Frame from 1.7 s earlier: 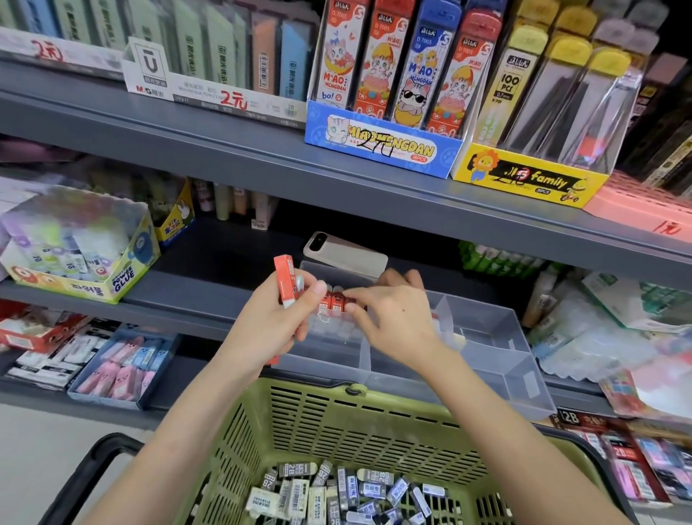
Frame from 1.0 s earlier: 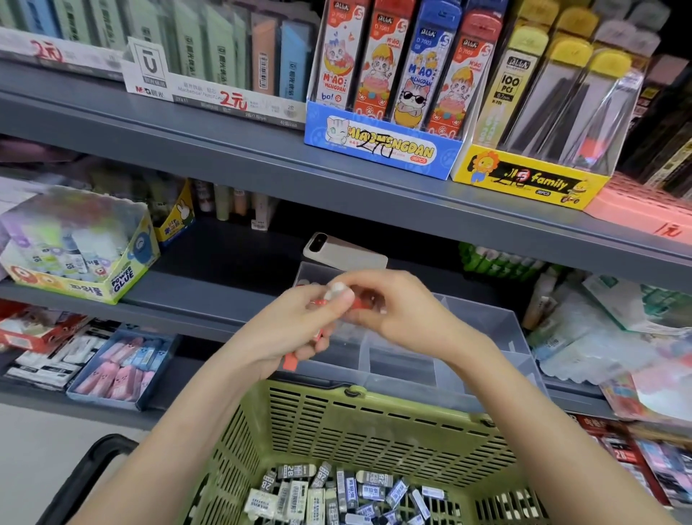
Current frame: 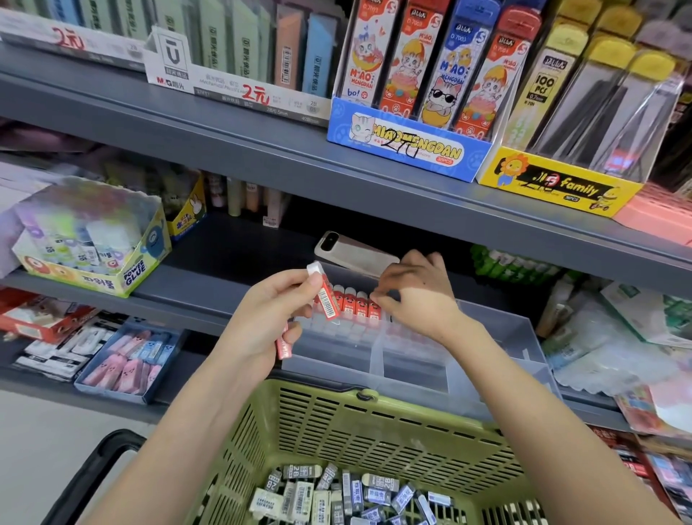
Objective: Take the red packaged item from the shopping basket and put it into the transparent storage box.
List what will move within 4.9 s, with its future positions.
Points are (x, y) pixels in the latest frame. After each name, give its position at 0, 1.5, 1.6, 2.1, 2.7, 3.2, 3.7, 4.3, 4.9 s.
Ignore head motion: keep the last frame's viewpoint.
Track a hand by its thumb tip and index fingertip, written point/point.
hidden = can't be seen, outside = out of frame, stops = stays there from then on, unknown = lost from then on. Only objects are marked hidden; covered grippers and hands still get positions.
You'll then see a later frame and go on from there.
red packaged eraser: (283, 344) (297, 295) (309, 305) (332, 293) (325, 289) stops
left hand: (320, 277)/(329, 279) (296, 279)/(297, 254) (308, 284)/(308, 253) (309, 292)/(306, 266) (298, 315)/(296, 299) outside outside outside outside
right hand: (369, 288)/(375, 293) (294, 304)/(299, 303) (299, 307)/(315, 315) (324, 288)/(339, 287) (361, 352)/(362, 351) outside outside outside outside

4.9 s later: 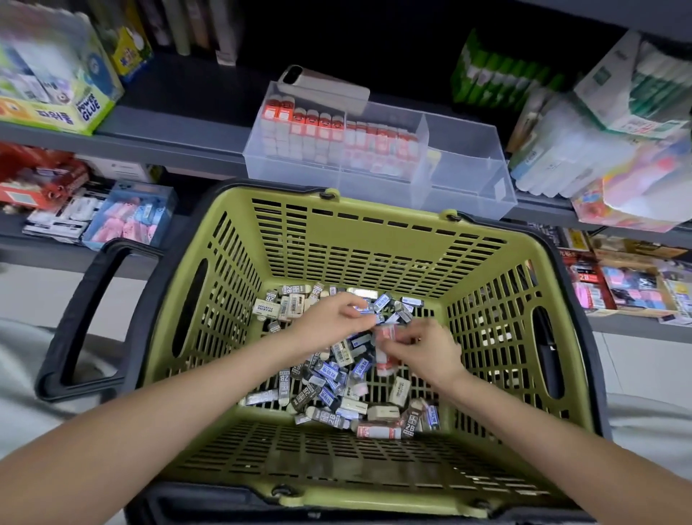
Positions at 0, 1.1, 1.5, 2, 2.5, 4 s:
red packaged eraser: hidden hidden hidden (359, 356) (353, 269) (305, 104)
red packaged eraser: (385, 351) (340, 339) (337, 351) (349, 353) (336, 269) (287, 115)
left hand: (378, 319)/(373, 305) (366, 329)/(350, 324) (374, 338)/(359, 343) (384, 342)/(371, 330) (368, 240)/(363, 245) (299, 63)/(308, 77)
right hand: (373, 338)/(385, 351) (349, 387)/(350, 388) (367, 386)/(371, 392) (402, 400)/(419, 399) (403, 262)/(399, 248) (319, 82)/(326, 109)

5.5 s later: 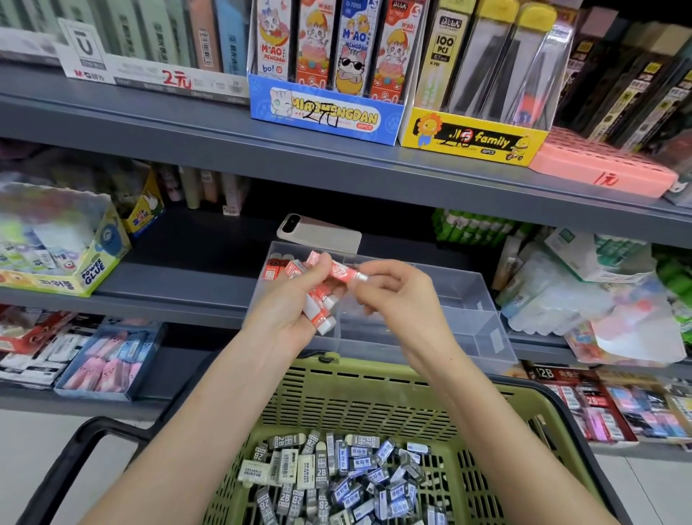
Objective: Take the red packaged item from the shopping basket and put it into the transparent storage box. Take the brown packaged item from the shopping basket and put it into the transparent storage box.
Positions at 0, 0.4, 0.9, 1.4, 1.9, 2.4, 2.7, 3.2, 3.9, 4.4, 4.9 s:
red packaged eraser: (344, 272) (366, 268) (380, 280) hidden hidden hidden hidden hidden hidden hidden hidden
red packaged eraser: (321, 296) (337, 314) (321, 298) (316, 289) (382, 271) (381, 278) hidden hidden hidden hidden hidden
red packaged eraser: (314, 310) (326, 328) (309, 311) (304, 306) (313, 316) (328, 299) (337, 289) (405, 269) (387, 284) hidden hidden
left hand: (337, 258)/(337, 263) (357, 286)/(350, 280) (329, 268)/(333, 264) (314, 259)/(331, 255) (332, 266)/(342, 263) (323, 280)/(332, 271) (332, 274)/(338, 259) (376, 284)/(377, 264) (376, 305)/(379, 280) (330, 314)/(336, 304) (349, 464)/(349, 436)
right hand: (350, 283)/(355, 274) (371, 258)/(382, 258) (375, 268)/(378, 256) (333, 271)/(335, 284) (388, 272)/(390, 271) (370, 269)/(384, 263) (372, 255)/(375, 274) (424, 259)/(420, 256) (385, 268)/(390, 264) (382, 405)/(382, 409) (409, 485)/(414, 454)

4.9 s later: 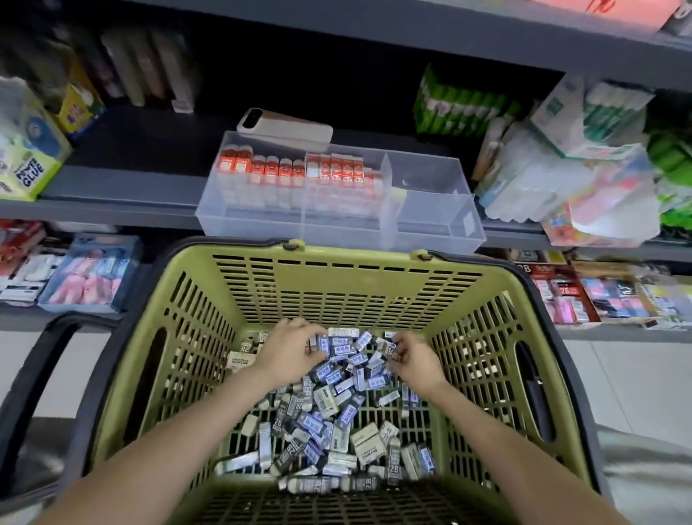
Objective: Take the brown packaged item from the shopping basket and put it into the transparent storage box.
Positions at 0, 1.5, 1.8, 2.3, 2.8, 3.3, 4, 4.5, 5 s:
bunch of brown packaged erasers: hidden (323, 420) (316, 424) (312, 457) (322, 417) (289, 391) (311, 393) (309, 380) (285, 353)
left hand: (328, 350)/(329, 328) (349, 401)/(332, 385) (333, 441)/(326, 435) (329, 479)/(316, 457) (340, 413)/(338, 415) (331, 352)/(308, 364) (348, 376)/(359, 370) (341, 371)/(357, 354) (309, 341)/(316, 322)
right hand: (386, 366)/(391, 342) (333, 418)/(329, 397) (380, 466)/(365, 454) (382, 484)/(377, 460) (384, 477)/(380, 453) (381, 483)/(398, 471) (338, 382)/(326, 333) (364, 472)/(356, 452) (374, 452)/(372, 450)

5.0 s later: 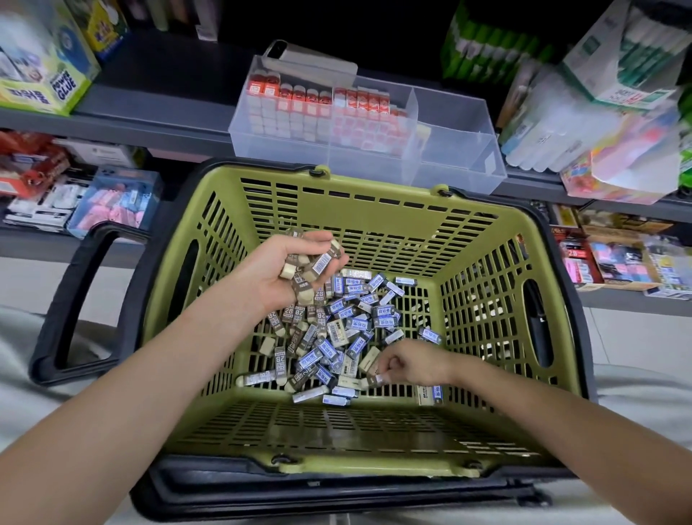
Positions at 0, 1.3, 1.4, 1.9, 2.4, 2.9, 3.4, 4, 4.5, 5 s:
bunch of brown packaged erasers: (308, 271) (259, 242) (259, 244) (273, 219) (246, 172) (180, 92) (193, 107) (185, 98) (190, 104) (183, 96)
brown packaged eraser: hidden hidden hidden (335, 209) (293, 107) (256, 115) (239, 126) stops
brown packaged eraser: hidden hidden hidden (323, 202) (281, 142) (180, 37) (199, 57) (277, 121) (266, 144) hidden
left hand: (331, 261)/(337, 246) (291, 228)/(286, 217) (293, 230)/(288, 220) (307, 211)/(316, 190) (270, 142)/(279, 137) (171, 37)/(177, 38) (191, 56)/(194, 58) (184, 61)/(184, 45) (189, 62)/(193, 54) (195, 50)/(202, 42)
right hand: (380, 376)/(378, 375) (308, 349)/(288, 329) (305, 347)/(291, 326) (338, 224)/(317, 222) (302, 131)/(291, 127) (258, 138)/(264, 112) (261, 107)/(255, 119) (278, 94)/(283, 102) (278, 135)/(270, 139) (195, 84)/(214, 90)

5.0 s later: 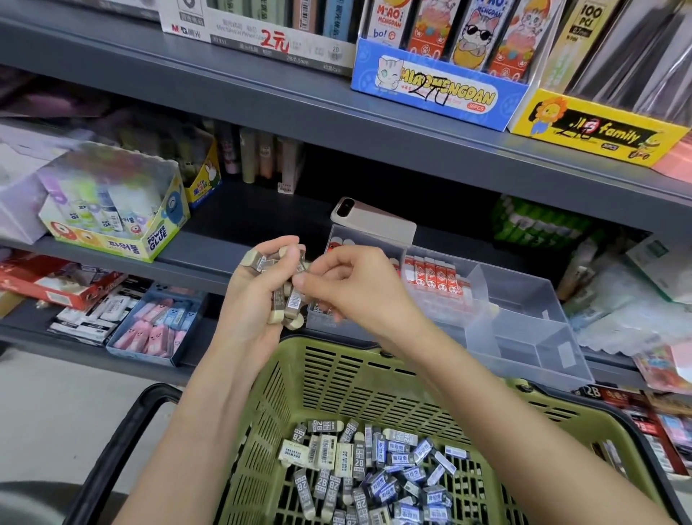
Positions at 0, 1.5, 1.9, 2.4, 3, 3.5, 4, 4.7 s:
bunch of brown packaged erasers: (277, 287) (280, 292) (284, 294) (280, 293) (286, 300) (294, 304) (281, 301) (281, 294)
brown packaged eraser: (295, 298) (345, 311) stops
brown packaged eraser: hidden (296, 307) (332, 278) (382, 319) stops
brown packaged eraser: hidden hidden (296, 280) (290, 278) (307, 282) (320, 310) (363, 305) (370, 318)
left hand: (298, 250)/(304, 241) (308, 261)/(305, 251) (301, 264)/(291, 260) (294, 262)/(282, 257) (305, 256)/(309, 257) (319, 258)/(332, 270) (292, 240)/(291, 269) (290, 250)/(294, 261)
right hand: (291, 278)/(304, 278) (299, 282)/(303, 283) (344, 254)/(339, 250) (356, 299)/(376, 298) (337, 257)/(331, 242) (319, 318)/(316, 298) (358, 304)/(358, 291) (357, 300)/(362, 293)

